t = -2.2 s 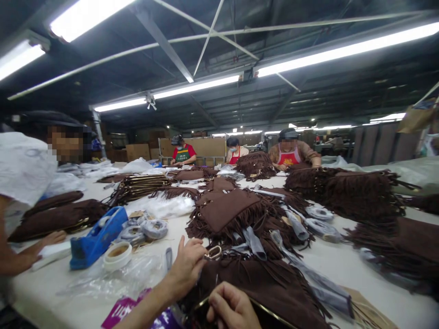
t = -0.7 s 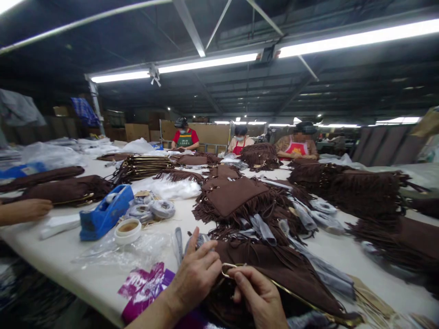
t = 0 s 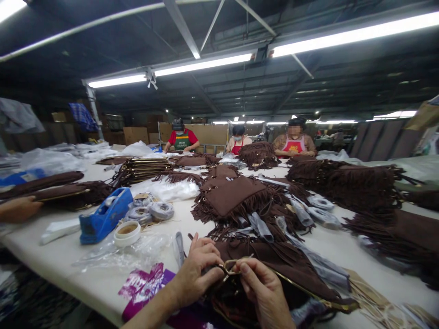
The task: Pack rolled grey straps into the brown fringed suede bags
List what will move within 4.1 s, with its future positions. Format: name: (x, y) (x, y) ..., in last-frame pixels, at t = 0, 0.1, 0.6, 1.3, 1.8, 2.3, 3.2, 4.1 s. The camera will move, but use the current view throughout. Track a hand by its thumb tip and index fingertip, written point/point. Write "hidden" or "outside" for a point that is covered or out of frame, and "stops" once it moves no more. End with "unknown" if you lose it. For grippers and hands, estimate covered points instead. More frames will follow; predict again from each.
brown fringed suede bag: (268, 279) (269, 279) (274, 277) (274, 278) (275, 281) (280, 283) (275, 279) (277, 278)
left hand: (220, 271)/(224, 276) (220, 265)/(221, 277) (217, 250)/(223, 257) (229, 269)/(236, 276) (227, 249)/(228, 258) (250, 283)/(254, 294) (249, 274)/(243, 286) (240, 277)/(241, 292)
right hand: (240, 265)/(236, 271) (243, 262)/(236, 269) (229, 269)/(236, 291) (229, 269)/(235, 290) (239, 268)/(237, 278) (254, 263)/(253, 276) (245, 266)/(242, 275) (250, 276)/(248, 286)

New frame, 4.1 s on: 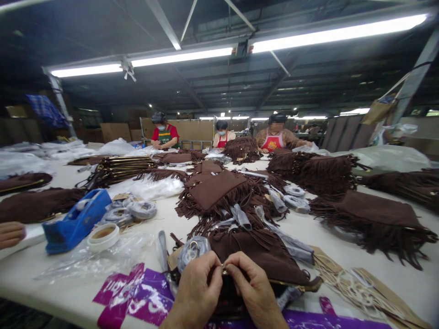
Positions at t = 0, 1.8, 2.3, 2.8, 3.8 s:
brown fringed suede bag: (250, 263) (243, 278) (247, 265) (238, 255) (232, 272)
rolled grey strap: (194, 253) (213, 264) hidden hidden hidden
left hand: (217, 267)/(219, 281) (197, 285)/(208, 282) (200, 261)/(204, 269) unknown
right hand: (226, 264)/(226, 274) (227, 276)/(224, 273) unknown

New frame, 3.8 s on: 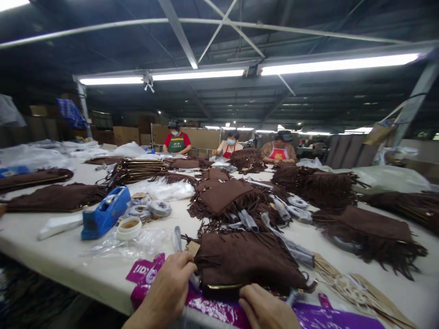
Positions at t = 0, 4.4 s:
brown fringed suede bag: (244, 263) (236, 192)
left hand: (182, 277)/(197, 272) (213, 218)/(214, 224)
right hand: (245, 298)/(242, 304) (283, 269)/(269, 252)

